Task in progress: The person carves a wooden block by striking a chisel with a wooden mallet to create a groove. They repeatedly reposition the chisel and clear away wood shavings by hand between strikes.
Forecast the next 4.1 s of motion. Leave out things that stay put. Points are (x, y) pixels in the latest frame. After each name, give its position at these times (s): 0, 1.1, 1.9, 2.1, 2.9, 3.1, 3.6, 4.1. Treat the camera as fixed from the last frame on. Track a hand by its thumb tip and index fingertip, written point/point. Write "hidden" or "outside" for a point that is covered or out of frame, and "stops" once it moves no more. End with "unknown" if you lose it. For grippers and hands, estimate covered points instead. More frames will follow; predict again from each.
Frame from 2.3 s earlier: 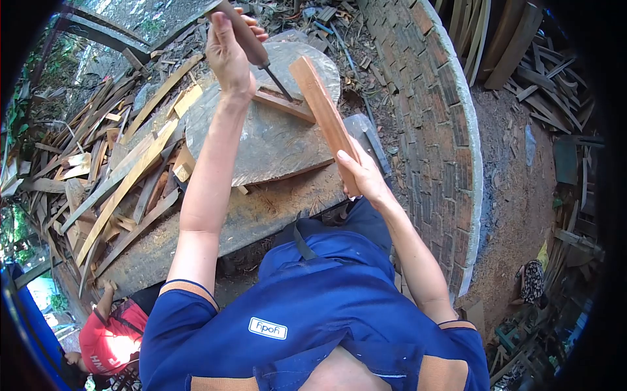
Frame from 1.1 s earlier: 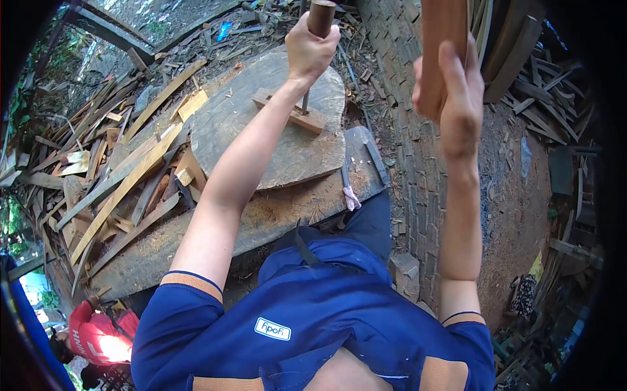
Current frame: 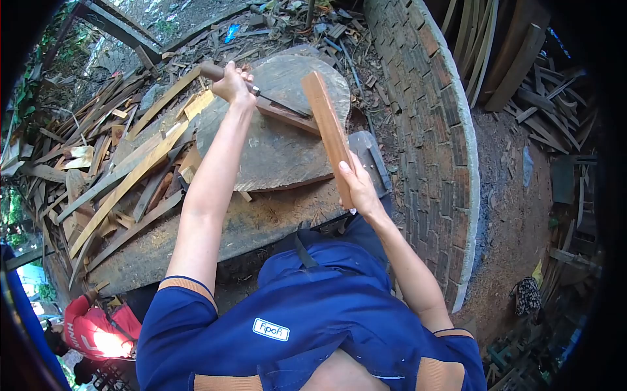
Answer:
chisel with wooden handle: (250, 88) (285, 53) (333, 55) (339, 54) (243, 97) (244, 97) (277, 63) (301, 56)
long wooden mallet stick: (331, 137) (343, 125) (456, 37) (398, 30) (327, 132) (329, 130) (329, 131) (343, 125)
left hand: (231, 59)/(230, 66) (305, 30)/(296, 40) (357, 45)/(346, 41) (360, 49)/(350, 45) (218, 70)/(216, 79) (214, 67)/(217, 79) (289, 30)/(280, 43) (325, 34)/(309, 37)
right hand: (342, 162)/(342, 149) (353, 150)/(350, 139) (454, 37)/(437, 26) (413, 61)/(411, 31) (337, 160)/(339, 142) (341, 156)/(340, 143) (339, 156)/(338, 145) (351, 143)/(348, 136)

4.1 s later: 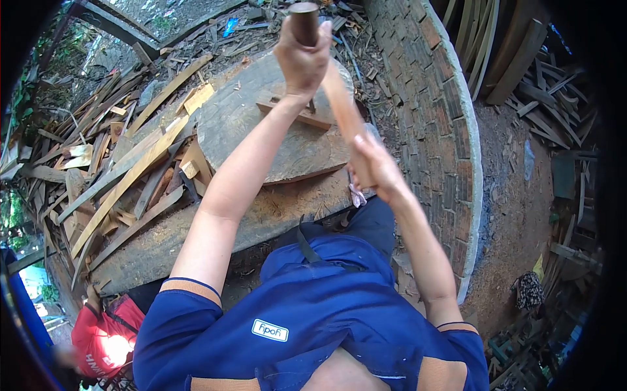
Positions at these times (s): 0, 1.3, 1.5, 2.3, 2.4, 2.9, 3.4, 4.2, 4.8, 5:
chisel with wooden handle: (306, 47) (319, 49) (268, 63) (294, 47) (309, 45) (330, 49) (250, 83) (283, 53) (327, 59) (293, 52)
long wooden mallet stick: (348, 117) (394, 76) (340, 122) (334, 124) (349, 112) (434, 34) (343, 110) (336, 111) (380, 41) (383, 68)
left hand: (330, 25)/(313, 28) (344, 34)/(330, 28) (271, 30)/(260, 36) (313, 27)/(302, 33) (332, 29)/(316, 27) (354, 41)/(338, 36) (232, 55)/(226, 58) (303, 35)/(291, 33) (345, 53)/(333, 43) (313, 36)/(302, 34)
right hand: (357, 135)/(353, 128) (400, 118)/(402, 93) (350, 152)/(354, 129) (344, 152)/(344, 137) (363, 129)/(359, 121) (450, 28)/(426, 0) (356, 133)/(354, 120) (353, 133)/(351, 125) (391, 77)/(388, 33) (380, 116)/(380, 86)

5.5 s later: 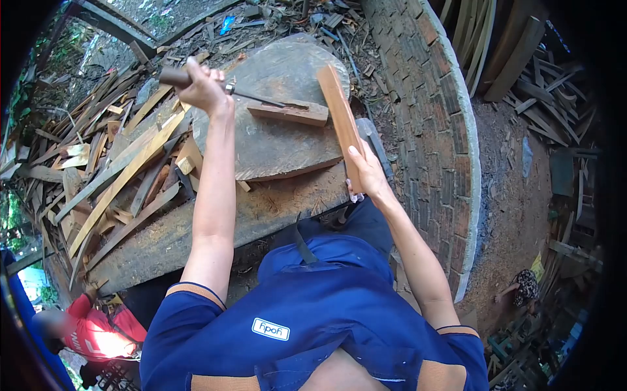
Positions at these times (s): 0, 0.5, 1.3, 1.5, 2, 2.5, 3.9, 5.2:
chisel with wooden handle: (225, 88) (240, 59) (294, 52) (296, 45) (263, 42) (230, 61) (238, 58) (255, 52)
long wooden mallet stick: (344, 127) (348, 125) (411, 21) (332, 18) (330, 82) (317, 119) (316, 89) (316, 111)
left hand: (193, 58)/(199, 69) (247, 28)/(243, 40) (318, 36)/(298, 35) (320, 37)/(305, 27) (277, 16)/(267, 20) (233, 25)/(228, 36) (239, 26)/(236, 34) (269, 30)/(264, 39)
right hand: (351, 149)/(351, 137) (356, 149)/(358, 138) (391, 18)/outside (367, 53)/(365, 10) (342, 123)/(349, 89) (327, 157)/(332, 135) (335, 134)/(341, 105) (331, 154)/(338, 128)

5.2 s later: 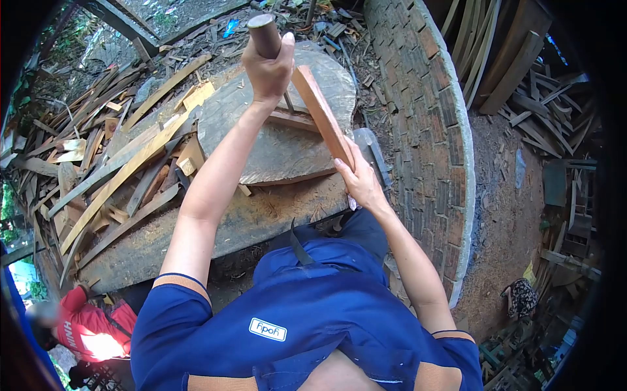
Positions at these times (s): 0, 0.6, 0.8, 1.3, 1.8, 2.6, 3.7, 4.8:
chisel with wooden handle: (272, 57) (271, 55) (295, 52) (294, 51) (230, 91) (248, 62) (295, 52) (234, 83)
long wooden mallet stick: (324, 119) (328, 117) (389, 63) (341, 37) (323, 118) (322, 116) (316, 26) (333, 125)
left hand: (287, 37)/(282, 45) (286, 38)/(279, 44) (314, 44)/(302, 44) (316, 41)/(306, 35) (208, 65)/(206, 72) (256, 33)/(249, 42) (318, 45)/(306, 41) (227, 58)/(219, 61)
right hand: (337, 162)/(345, 137) (341, 154)/(345, 136) (405, 74)/(393, 53) (366, 75)/(361, 44) (339, 153)/(342, 137) (337, 155)/(340, 141) (351, 68)/(354, 43) (347, 154)/(343, 145)

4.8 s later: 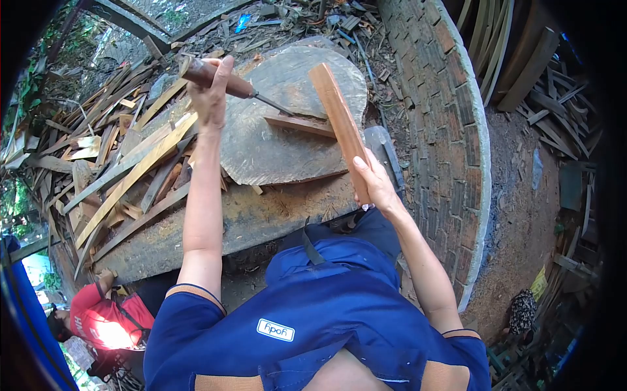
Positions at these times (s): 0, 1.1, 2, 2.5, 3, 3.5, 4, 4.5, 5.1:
chisel with wooden handle: (237, 87) (268, 101) (254, 138) (254, 103) (298, 133) (283, 122) (274, 115) (263, 91) (280, 81)
long wooden mallet stick: (342, 127) (317, 66) (344, 114) (343, 112) (342, 110) (360, 83) (289, 108) (345, 108) (342, 99)
left hand: (229, 62)/(221, 65) (299, 93)/(292, 90) (285, 117)/(279, 124) (267, 80)/(258, 88) (327, 113)/(322, 124) (314, 111)/(307, 112) (308, 93)/(303, 95) (263, 65)/(257, 70) (302, 61)/(294, 67)
right hand: (355, 158)/(352, 147) (351, 140)/(368, 58) (360, 155)/(369, 127) (360, 152)/(368, 126) (361, 151)/(370, 125) (383, 169)/(427, 82) (363, 187)/(353, 129) (362, 151)/(368, 124) unknown

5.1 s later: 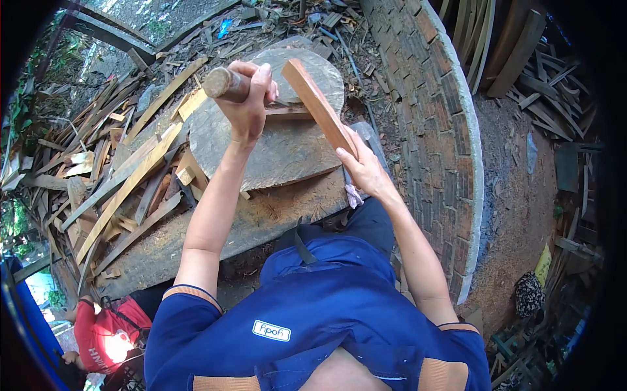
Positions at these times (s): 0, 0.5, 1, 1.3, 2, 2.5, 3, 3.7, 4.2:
chisel with wooden handle: (245, 90) (313, 131) (322, 106) (325, 95) (247, 53) (254, 52) (326, 82) (343, 90) (224, 53)
long wooden mallet stick: (316, 99) (313, 92) (381, 81) (350, 89) (364, 111) (355, 108) (413, 55) (485, 76) (401, 97)
left hand: (265, 67)/(257, 74) (340, 115)/(329, 123) (343, 103)/(333, 98) (351, 90)/(344, 83) (258, 26)/(255, 34) (271, 31)/(262, 41) (355, 75)/(343, 71) (361, 95)/(355, 85) (220, 18)/(216, 26)

